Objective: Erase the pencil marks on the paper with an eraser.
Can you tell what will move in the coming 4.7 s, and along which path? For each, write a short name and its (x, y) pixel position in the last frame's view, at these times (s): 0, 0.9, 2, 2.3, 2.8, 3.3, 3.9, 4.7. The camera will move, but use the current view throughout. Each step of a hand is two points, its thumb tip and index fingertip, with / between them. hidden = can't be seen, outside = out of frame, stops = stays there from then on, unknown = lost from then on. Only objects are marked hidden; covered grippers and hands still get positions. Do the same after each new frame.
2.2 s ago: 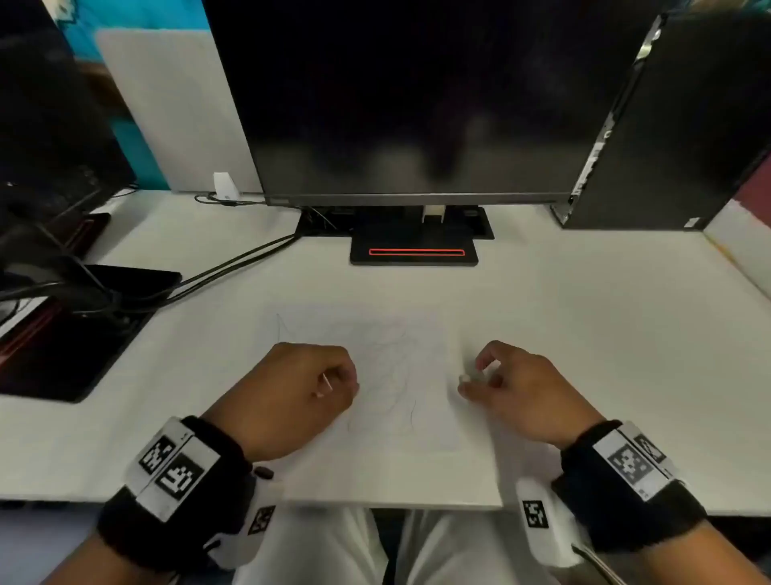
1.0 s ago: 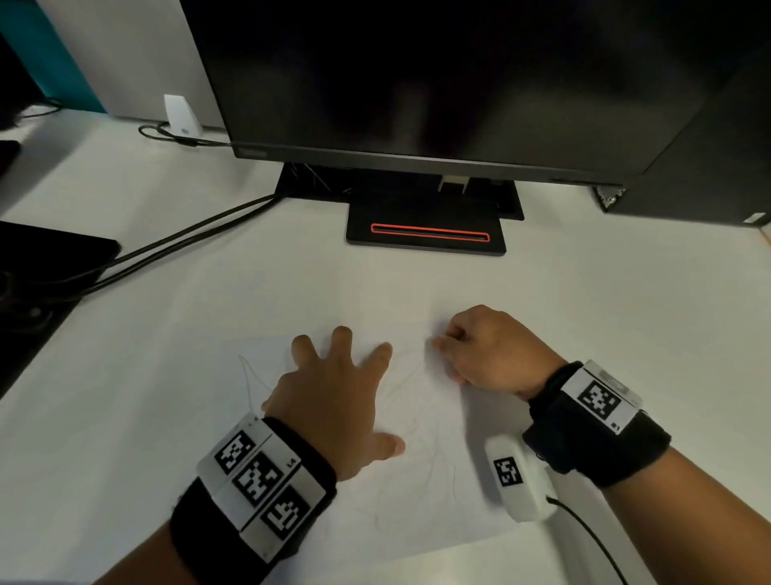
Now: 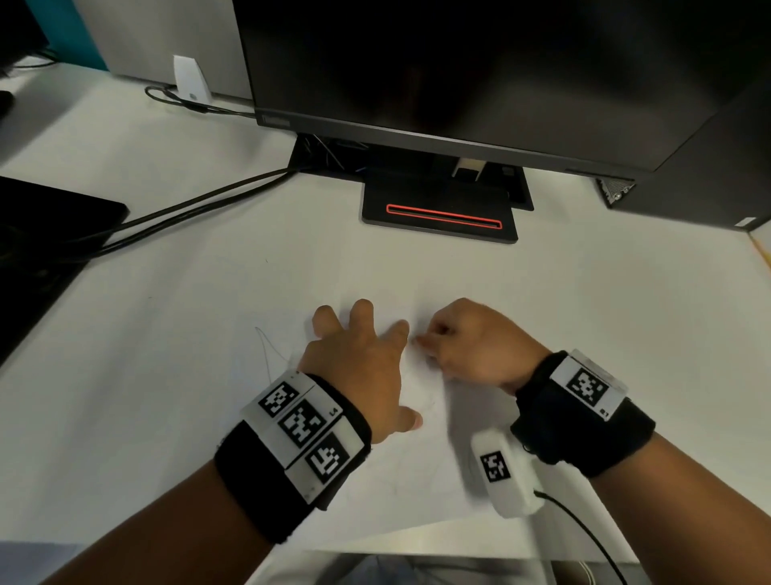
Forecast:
right hand: (426, 335)/(446, 358) (429, 344)/(453, 371) (462, 326)/(480, 353) (458, 333)/(477, 358) (437, 360)/(459, 386) (456, 341)/(476, 367) (454, 351)/(470, 376) (465, 356)/(484, 381)

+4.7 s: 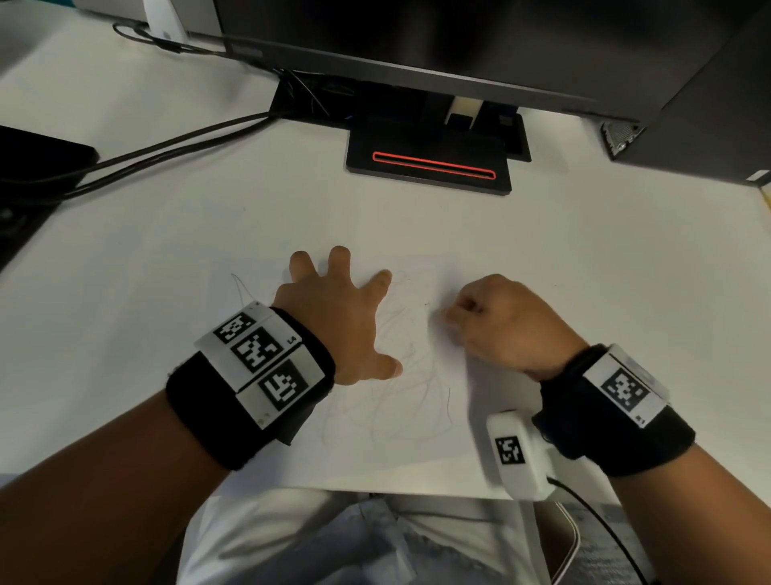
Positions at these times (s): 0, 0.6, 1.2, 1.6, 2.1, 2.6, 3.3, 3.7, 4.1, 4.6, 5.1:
left hand: (402, 361)/(385, 267) (405, 395)/(407, 290) stops
right hand: (448, 304)/(466, 330) (448, 311)/(465, 338) (448, 320)/(467, 342) (427, 352)/(444, 371) (439, 340)/(458, 357) (450, 339)/(469, 357) (422, 378)/(452, 401) (443, 364)/(464, 384) (441, 369)/(466, 390) (443, 379)/(464, 400) (431, 397)/(460, 419)

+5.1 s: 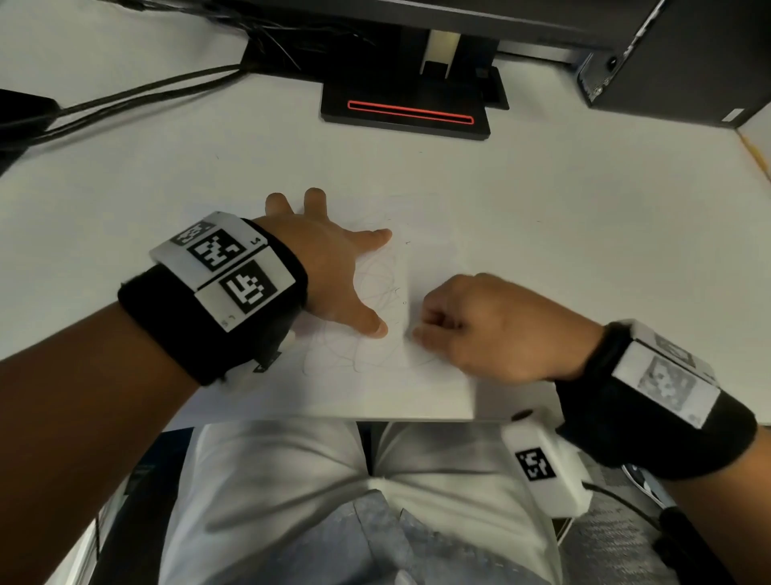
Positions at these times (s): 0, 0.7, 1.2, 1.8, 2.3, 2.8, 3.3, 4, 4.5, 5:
small white eraser: hidden (427, 326) (416, 347) (413, 356) (425, 347) (435, 338) (448, 332) (443, 333) (435, 358) (432, 335)
left hand: (389, 328)/(387, 224) (393, 327)/(387, 225) (392, 328)/(384, 224) (395, 324)/(383, 220) (394, 320)/(382, 217) (392, 323)/(380, 219) (392, 320)/(401, 227) (385, 386)/(420, 275) (385, 386)/(419, 274) (387, 384)/(417, 267)
right hand: (417, 324)/(448, 343) (431, 319)/(466, 339) (425, 337)/(454, 356) (418, 343)/(450, 365) (442, 315)/(470, 337) (440, 331)/(467, 351) (453, 324)/(483, 349) (446, 326)/(472, 349) (439, 349)/(467, 373) (433, 331)/(457, 354)

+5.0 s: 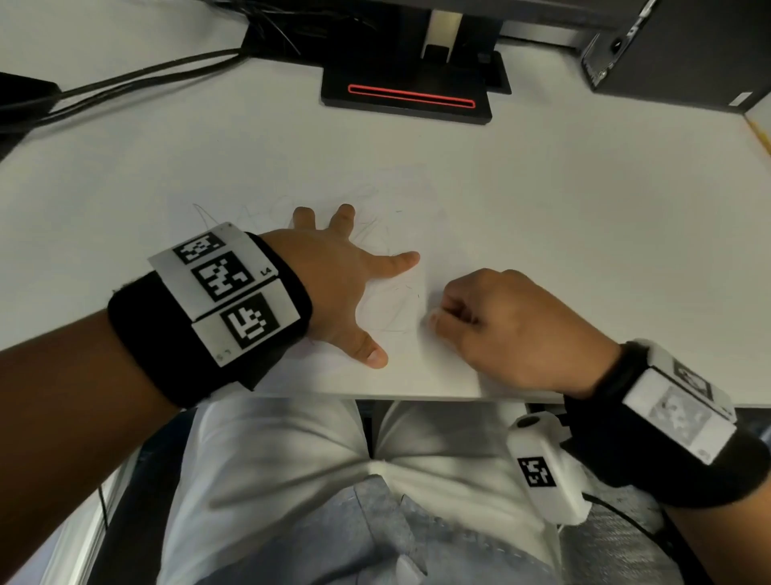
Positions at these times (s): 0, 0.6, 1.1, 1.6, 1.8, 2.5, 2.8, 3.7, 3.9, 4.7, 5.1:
white paper sheet with pencil scribbles: (314, 275) (314, 275) (314, 275) (314, 275) (314, 275) (314, 275) (314, 275) (309, 293) stops
left hand: (386, 363)/(416, 249) (386, 361)/(416, 247) (384, 363)/(415, 248) (385, 363)/(415, 248) (388, 363)/(416, 246) (386, 361)/(365, 218) (388, 360)/(357, 219) (358, 325)/(345, 245) (358, 324)/(338, 241) (359, 325)/(336, 221) (359, 325)/(337, 220)
right hand: (432, 310)/(455, 333) (427, 302)/(449, 326) (392, 330)/(413, 354) (408, 302)/(430, 326) (423, 280)/(443, 306) (389, 298)/(415, 321) (385, 297)/(414, 319) (399, 275)/(428, 294) (417, 254)/(444, 274) (385, 268)/(419, 283) (401, 235)/(432, 252)

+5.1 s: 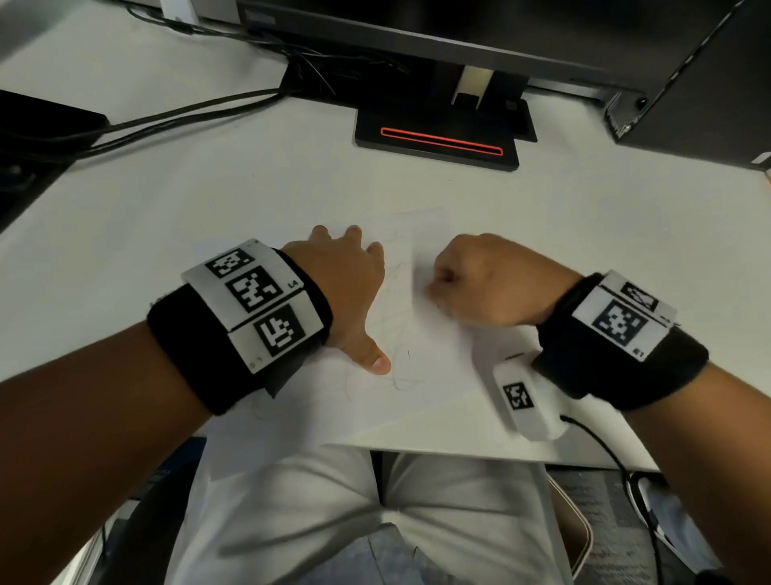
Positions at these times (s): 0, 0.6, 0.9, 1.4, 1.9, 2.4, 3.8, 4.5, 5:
left hand: (384, 372)/(364, 260) (387, 371)/(365, 259) (386, 373)/(366, 261) (388, 369)/(360, 253) (390, 367)/(358, 246) (390, 368)/(360, 251) (391, 366)/(350, 226) stops
right hand: (430, 283)/(460, 301) (428, 272)/(457, 289) (425, 268)/(455, 285) (397, 287)/(431, 303) (415, 248)/(443, 267) (400, 256)/(429, 275) (376, 249)/(405, 275) (403, 225)/(425, 246) (390, 217)/(408, 241)

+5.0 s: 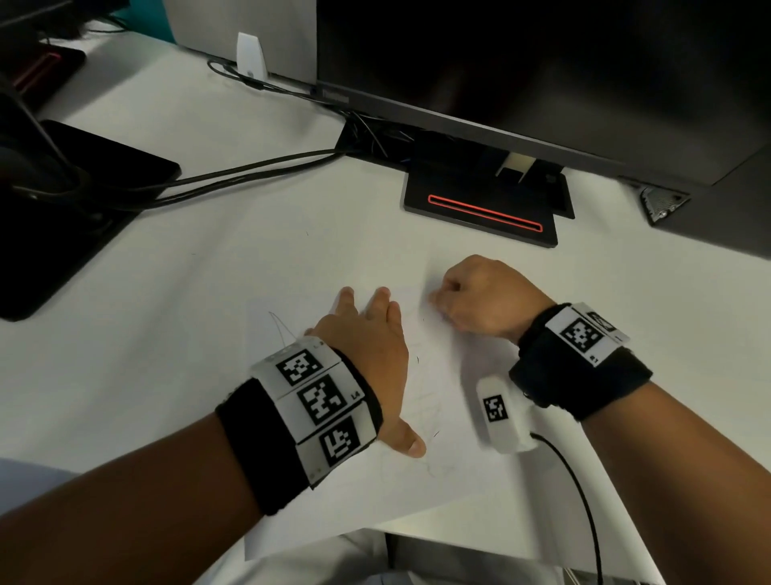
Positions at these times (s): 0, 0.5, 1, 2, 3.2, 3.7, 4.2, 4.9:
small white eraser: hidden hidden (450, 336) (624, 357) (530, 288) (550, 292) hidden hidden
left hand: (423, 448)/(391, 298) (422, 442)/(395, 300) (384, 465)/(382, 310) (335, 451)/(371, 312) (338, 444)/(366, 284) (336, 445)/(368, 288) (335, 445)/(376, 295) (335, 446)/(368, 294)
right hand: (435, 289)/(449, 314) (416, 300)/(436, 323) (436, 318)/(427, 343) (625, 343)/(622, 367) (526, 285)/(509, 294) (539, 289)/(536, 305) (456, 313)/(467, 341) (467, 312)/(488, 325)

